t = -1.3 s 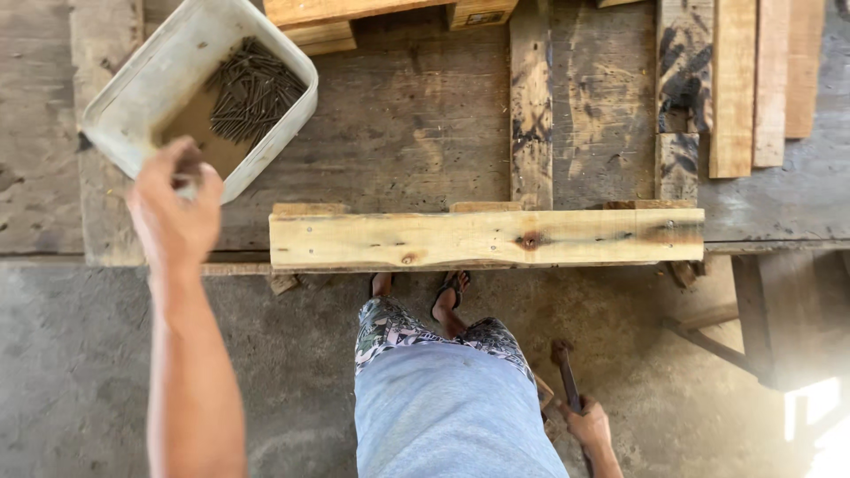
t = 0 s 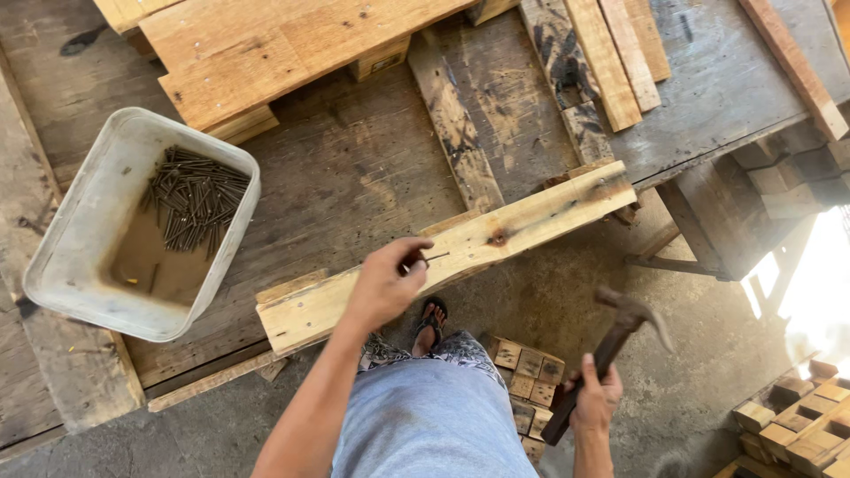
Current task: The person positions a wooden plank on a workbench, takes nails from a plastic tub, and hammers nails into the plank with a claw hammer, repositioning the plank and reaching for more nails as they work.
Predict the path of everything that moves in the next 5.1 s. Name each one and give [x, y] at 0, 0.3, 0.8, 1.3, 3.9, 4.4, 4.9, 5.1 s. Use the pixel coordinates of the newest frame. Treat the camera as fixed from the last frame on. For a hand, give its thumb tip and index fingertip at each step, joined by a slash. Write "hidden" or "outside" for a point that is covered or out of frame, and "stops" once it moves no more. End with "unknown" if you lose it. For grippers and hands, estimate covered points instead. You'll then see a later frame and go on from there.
claw hammer with dark handle: [604, 353] [625, 341] [591, 324] [577, 309] hidden hidden hidden [494, 208]
thin metal nail: [433, 258] [441, 245] [457, 222] [455, 223] hidden hidden hidden hidden
left hand: [413, 264]/[422, 249] [430, 257]/[435, 251] [463, 226]/[459, 221] [459, 227]/[456, 222] unknown
right hand: [585, 353]/[585, 360] [599, 349]/[598, 350] [575, 346]/[575, 326] [560, 330]/[560, 304] unknown

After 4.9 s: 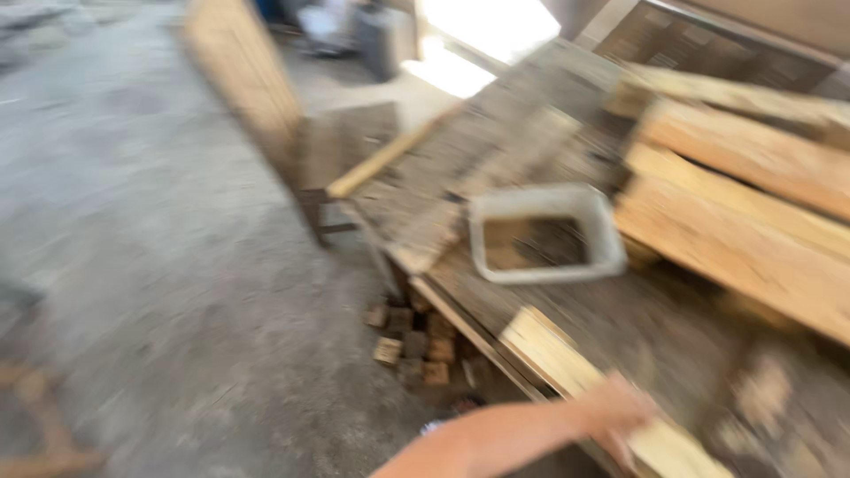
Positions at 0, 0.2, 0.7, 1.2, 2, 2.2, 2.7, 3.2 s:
left hand: [634, 471]/[655, 424] [622, 472]/[659, 428] outside/[654, 430] outside/[654, 433] outside/[650, 434] stops
right hand: [697, 466]/[726, 469] outside outside outside outside outside outside outside

